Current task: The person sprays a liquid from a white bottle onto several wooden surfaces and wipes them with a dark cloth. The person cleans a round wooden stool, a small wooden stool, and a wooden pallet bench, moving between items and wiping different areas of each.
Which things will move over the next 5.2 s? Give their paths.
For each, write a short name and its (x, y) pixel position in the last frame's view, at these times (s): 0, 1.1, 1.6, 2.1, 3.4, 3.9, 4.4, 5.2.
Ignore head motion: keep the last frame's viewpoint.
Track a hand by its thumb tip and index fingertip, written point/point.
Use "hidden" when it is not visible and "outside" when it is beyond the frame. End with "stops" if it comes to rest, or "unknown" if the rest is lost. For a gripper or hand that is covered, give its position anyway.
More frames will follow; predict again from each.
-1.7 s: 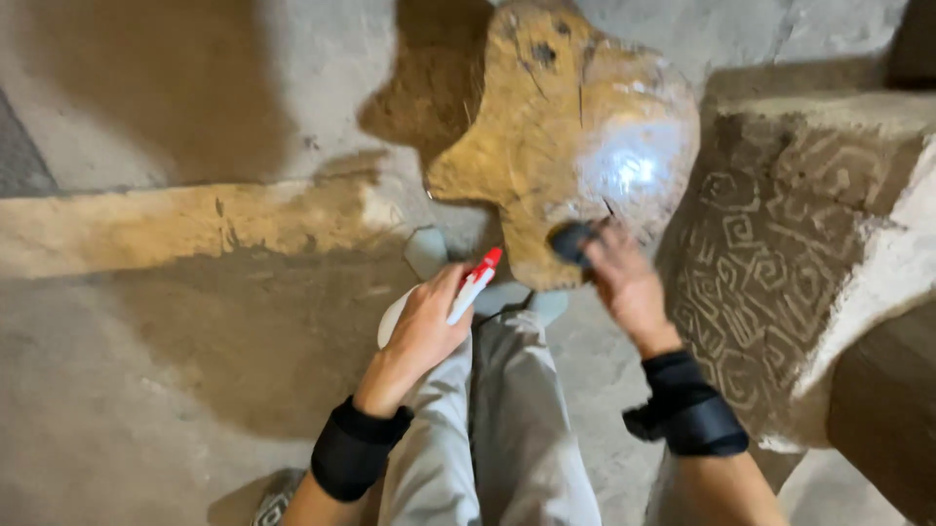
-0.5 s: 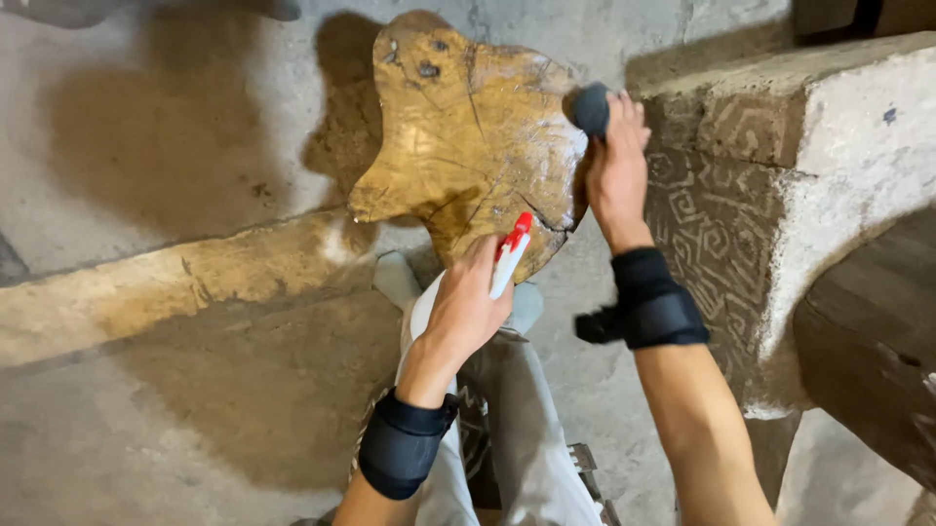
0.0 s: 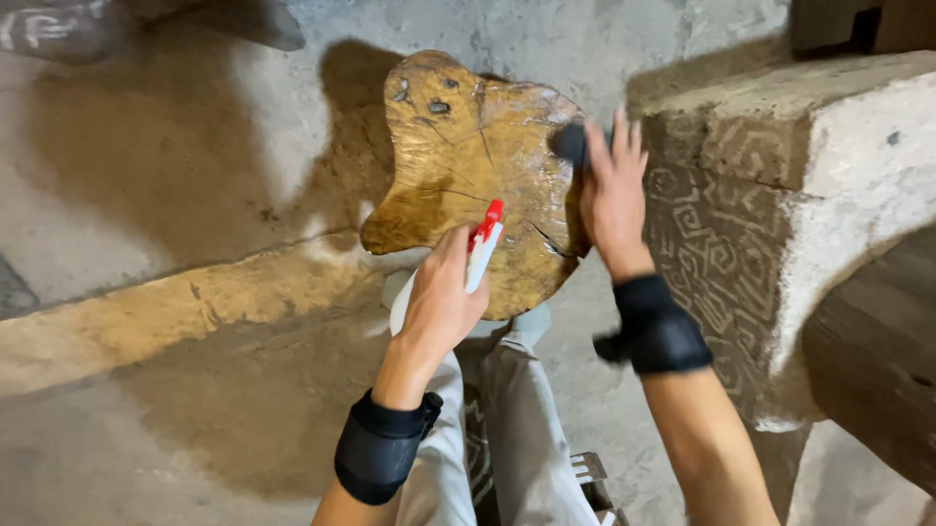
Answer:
white spray bottle with red nozzle: (477, 264) (437, 329) (461, 346) (448, 329) (334, 322) (368, 363) (399, 384) (311, 308)
dark cleaning cloth: (573, 143) (539, 233) (507, 297) (474, 259) (378, 255) (572, 209) (447, 248) (531, 182)
left hand: (480, 266)/(483, 229) (442, 330)/(443, 295) (468, 346)/(467, 312) (456, 332)/(451, 294) (342, 321)/(329, 285) (376, 366)/(363, 328) (407, 386)/(393, 349) (320, 313)/(314, 266)
right hand: (593, 171)/(590, 122) (559, 256)/(550, 223) (532, 320)/(501, 299) (500, 298)/(481, 279) (423, 296)/(385, 281) (579, 259)/(571, 227) (483, 297)/(467, 277) (550, 235)/(549, 201)

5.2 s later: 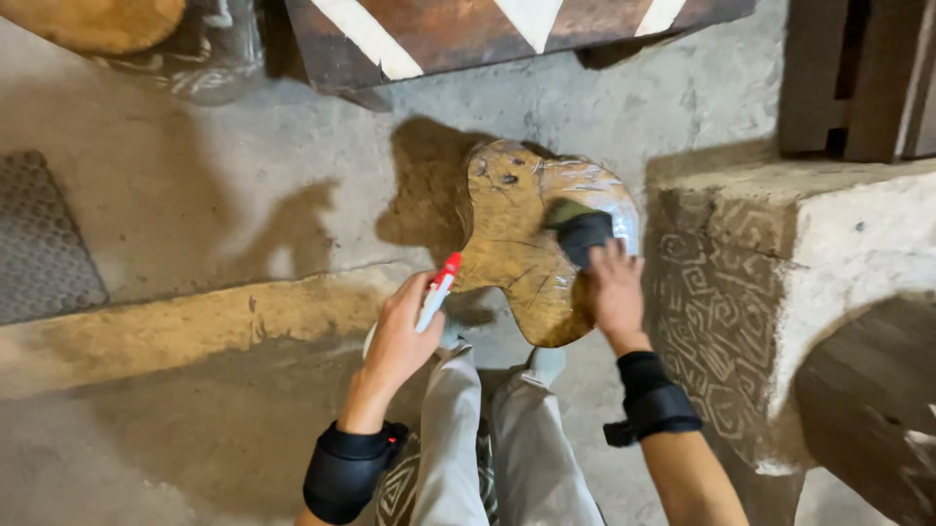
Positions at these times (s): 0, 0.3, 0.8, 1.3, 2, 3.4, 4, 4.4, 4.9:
white spray bottle with red nozzle: (430, 305) (422, 379) outside outside outside outside outside outside outside
dark cleaning cloth: (581, 231) (678, 240) (915, 472) outside outside outside outside outside outside
left hand: (436, 310)/(436, 273) (432, 383)/(429, 350) outside outside outside outside outside outside outside
right hand: (593, 274)/(595, 246) (705, 258)/(704, 238) outside outside unknown

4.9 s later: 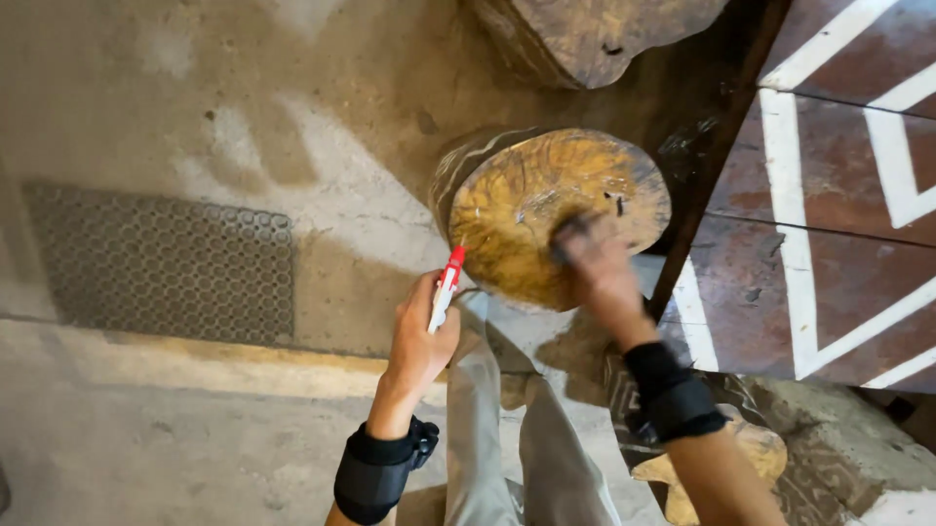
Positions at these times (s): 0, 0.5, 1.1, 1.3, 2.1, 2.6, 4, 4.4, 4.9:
white spray bottle with red nozzle: (440, 304) (439, 334) (535, 339) (497, 332) (491, 304) (473, 312) (451, 315) (460, 323) (480, 305)
dark cleaning cloth: (572, 237) (509, 289) (563, 275) (656, 196) (527, 237) (552, 158) (569, 274) (536, 307) (568, 154)
left hand: (447, 306)/(446, 274) (445, 333)/(449, 304) (539, 338)/(549, 306) (504, 343)/(508, 305) (493, 301)/(502, 272) (478, 311)/(485, 276) (455, 323)/(462, 285) (464, 327)/(473, 293) (485, 308)/(496, 273)
right hand: (584, 261)/(565, 231) (523, 312)/(498, 291) (582, 304)/(552, 274) (635, 226)/(659, 187) (531, 268)/(523, 238) (545, 195)/(545, 146) (583, 299)/(571, 272) (545, 331)/(525, 301) (575, 183)/(572, 138)

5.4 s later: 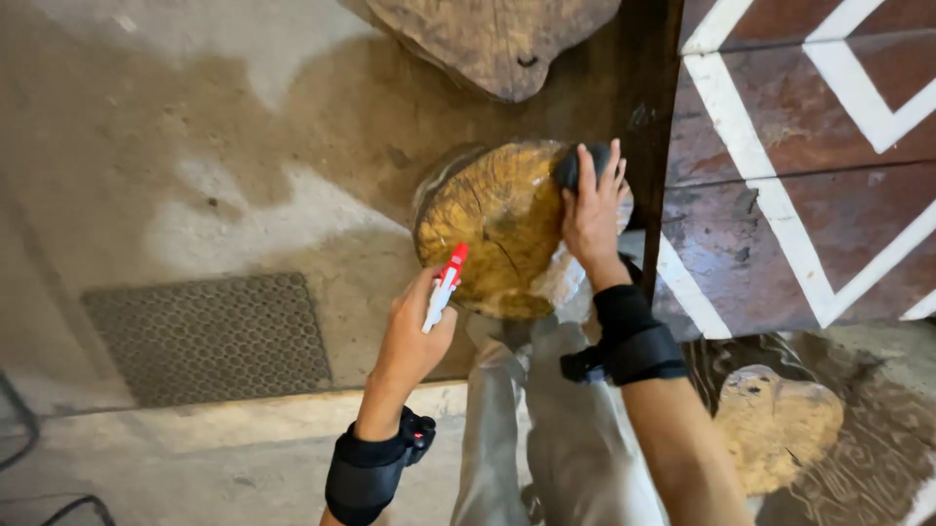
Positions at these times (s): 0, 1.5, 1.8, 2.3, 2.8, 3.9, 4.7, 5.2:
white spray bottle with red nozzle: (437, 301) outside outside outside outside outside outside outside
dark cleaning cloth: (581, 167) (568, 84) outside outside outside (525, 21) (546, 24) (413, 8)
left hand: (443, 305)/(444, 268) outside outside outside outside outside outside outside
right hand: (566, 194)/(584, 150) (549, 110)/(565, 65) outside (440, 2)/outside outside (545, 40)/outside (548, 57)/outside (419, 47)/(401, 11)

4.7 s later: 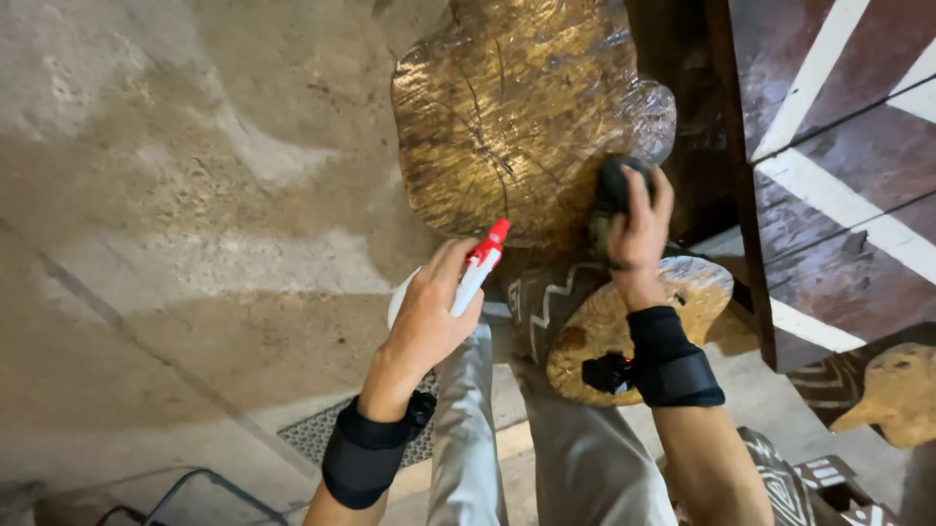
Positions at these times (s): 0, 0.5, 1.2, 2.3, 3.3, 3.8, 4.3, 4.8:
white spray bottle with red nozzle: (469, 283) (422, 299) (481, 260) (385, 214) (333, 265) (386, 306) (445, 318) (459, 306)
dark cleaning cloth: (617, 193) (497, 227) (623, 155) (504, 30) (444, 175) (497, 217) (519, 236) (555, 247)
left hand: (478, 285)/(478, 243) (430, 300)/(426, 259) (486, 260)/(488, 218) (398, 215)/(392, 169) (347, 264)/(342, 224) (393, 306)/(390, 270) (457, 318)/(455, 279) (471, 304)/(461, 263)
right hand: (627, 217)/(627, 168) (514, 256)/(489, 236) (636, 176)/(621, 138) (528, 74)/(489, 42) (480, 204)/(440, 182) (528, 246)/(490, 224) (548, 265)/(506, 246) (567, 288)/(533, 256)

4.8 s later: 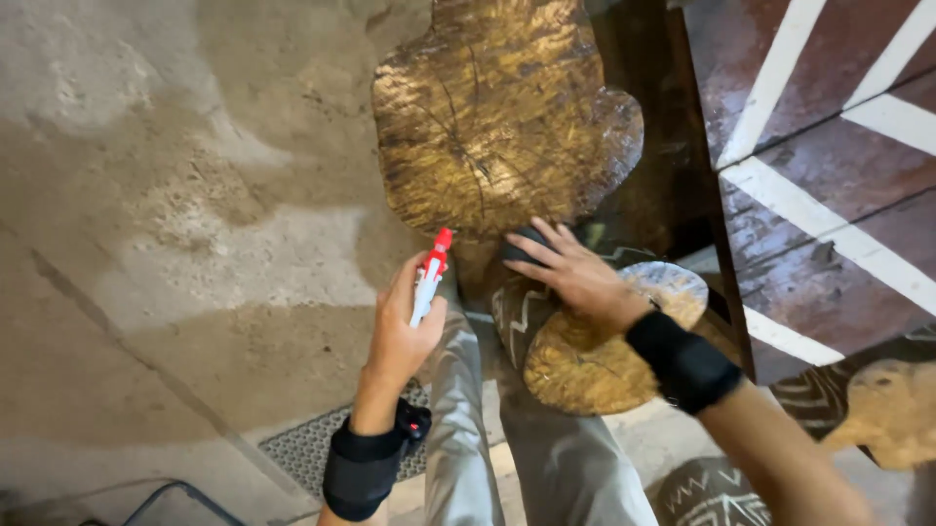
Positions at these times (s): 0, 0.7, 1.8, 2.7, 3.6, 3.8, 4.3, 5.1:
white spray bottle with red nozzle: (424, 294) (466, 247) (308, 276) outside hidden hidden hidden hidden
dark cleaning cloth: (526, 245) (597, 130) (556, 176) hidden hidden hidden hidden hidden
left hand: (436, 292)/(427, 251) (474, 252)/(473, 208) (320, 282)/(309, 224) outside unknown
right hand: (539, 287)/(505, 253) (605, 181)/(578, 136) (578, 217)/(536, 172) unknown

